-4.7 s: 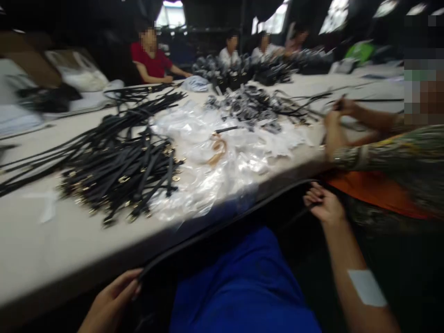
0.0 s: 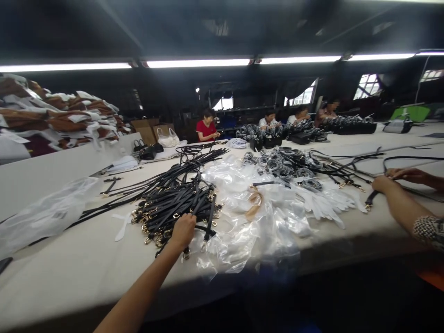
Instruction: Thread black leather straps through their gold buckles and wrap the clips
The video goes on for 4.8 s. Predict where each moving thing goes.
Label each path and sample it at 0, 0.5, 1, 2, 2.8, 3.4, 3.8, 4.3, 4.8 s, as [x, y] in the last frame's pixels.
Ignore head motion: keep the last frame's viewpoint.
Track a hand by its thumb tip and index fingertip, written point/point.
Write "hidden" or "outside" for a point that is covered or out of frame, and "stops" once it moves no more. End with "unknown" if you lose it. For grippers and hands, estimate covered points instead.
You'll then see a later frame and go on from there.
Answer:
long black leather strap: hidden hidden [268, 314] [251, 320] outside outside outside outside outside
short black strap with gold buckle and clip: [187, 231] [174, 215] outside outside outside outside outside outside outside
left hand: [192, 221]/[196, 223] [179, 218]/[181, 207] outside outside outside/[210, 330] [167, 303]/[167, 301] [140, 331]/[141, 329] outside outside

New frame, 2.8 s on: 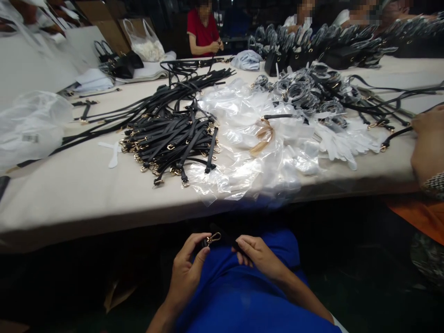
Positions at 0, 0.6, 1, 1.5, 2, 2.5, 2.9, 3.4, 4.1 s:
long black leather strap: [234, 244] [227, 248] [229, 265] [224, 250] [230, 246] [221, 262] [220, 264] [230, 256] [220, 255]
short black strap with gold buckle and clip: [194, 253] [196, 249] [185, 260] [210, 263] [187, 265] [185, 265] [184, 265] [193, 262] [192, 263]
left hand: [208, 248]/[210, 237] [169, 220]/[168, 219] [152, 233]/[151, 233] [211, 267]/[213, 246] [198, 264]/[200, 256] [189, 255]/[194, 250] [188, 253]/[196, 249] [197, 251]/[201, 236] [198, 247]/[200, 240]
right hand: [238, 239]/[234, 252] [221, 256]/[214, 263] [225, 287]/[219, 284] [215, 265]/[217, 270] [228, 241]/[224, 253] [223, 261]/[219, 276] [223, 262]/[220, 279] [226, 252]/[225, 268] [220, 253]/[214, 262]

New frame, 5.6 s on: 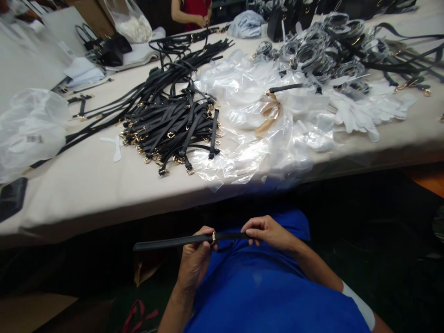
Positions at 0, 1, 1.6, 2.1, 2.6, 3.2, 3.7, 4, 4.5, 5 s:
long black leather strap: [234, 236] [270, 229] [267, 231] [265, 233] [268, 246] [274, 226] [283, 231] [287, 234] [253, 247] [267, 223]
short black strap with gold buckle and clip: [205, 250] [224, 243] [226, 249] [223, 247] [227, 243] [225, 249] [215, 274] [211, 273] [211, 261] [221, 240]
left hand: [207, 244]/[209, 231] [236, 240]/[239, 231] [237, 244]/[237, 239] [234, 242]/[235, 240] [235, 237]/[238, 227] [233, 232]/[234, 222] [234, 244]/[238, 234] [238, 259]/[239, 245] [229, 238]/[230, 242] [196, 259]/[203, 247]
right hand: [246, 232]/[243, 234] [244, 222]/[245, 235] [242, 230]/[245, 240] [237, 236]/[240, 241] [241, 237]/[243, 242] [233, 248]/[228, 245] [242, 239]/[235, 233] [245, 248]/[249, 256] [237, 255]/[227, 245] [264, 221]/[260, 220]

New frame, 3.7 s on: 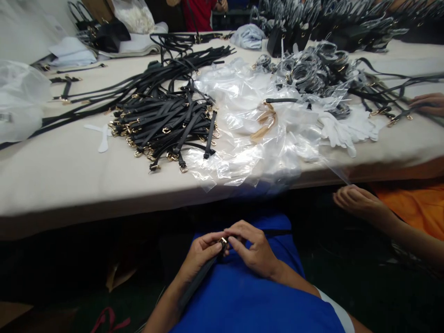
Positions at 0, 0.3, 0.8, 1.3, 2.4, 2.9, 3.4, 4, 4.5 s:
long black leather strap: [271, 233] [274, 237] [241, 248] [256, 225] [275, 246] [279, 242] [279, 247] [277, 254] [280, 254]
short black strap with gold buckle and clip: [201, 275] [197, 275] [198, 261] [209, 241] [231, 250] [236, 250] [238, 276] [220, 275] [222, 269]
left hand: [223, 245]/[227, 235] [226, 259]/[228, 246] [218, 239]/[219, 243] [182, 260]/[191, 248] [206, 258]/[202, 257] [205, 245]/[198, 262] [207, 270]/[203, 294] [186, 269]/[185, 284] [214, 275]/[216, 256]
right hand: [231, 240]/[224, 233] [232, 249]/[236, 257] [225, 255]/[216, 246] [253, 223]/[249, 222] [209, 260]/[209, 258] [206, 260]/[203, 251] [212, 294]/[211, 284] [230, 286]/[224, 276] [231, 276]/[226, 268]

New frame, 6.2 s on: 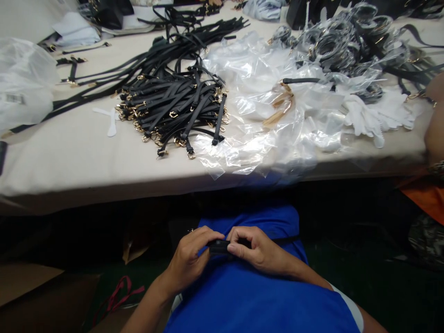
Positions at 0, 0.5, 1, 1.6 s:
left hand: [215, 246]/[224, 239] [219, 249]/[224, 235] [222, 253]/[229, 237] [223, 254]/[232, 241]
right hand: [228, 248]/[232, 253] [236, 242]/[241, 249] [236, 243]/[243, 250] [235, 252]/[239, 258]

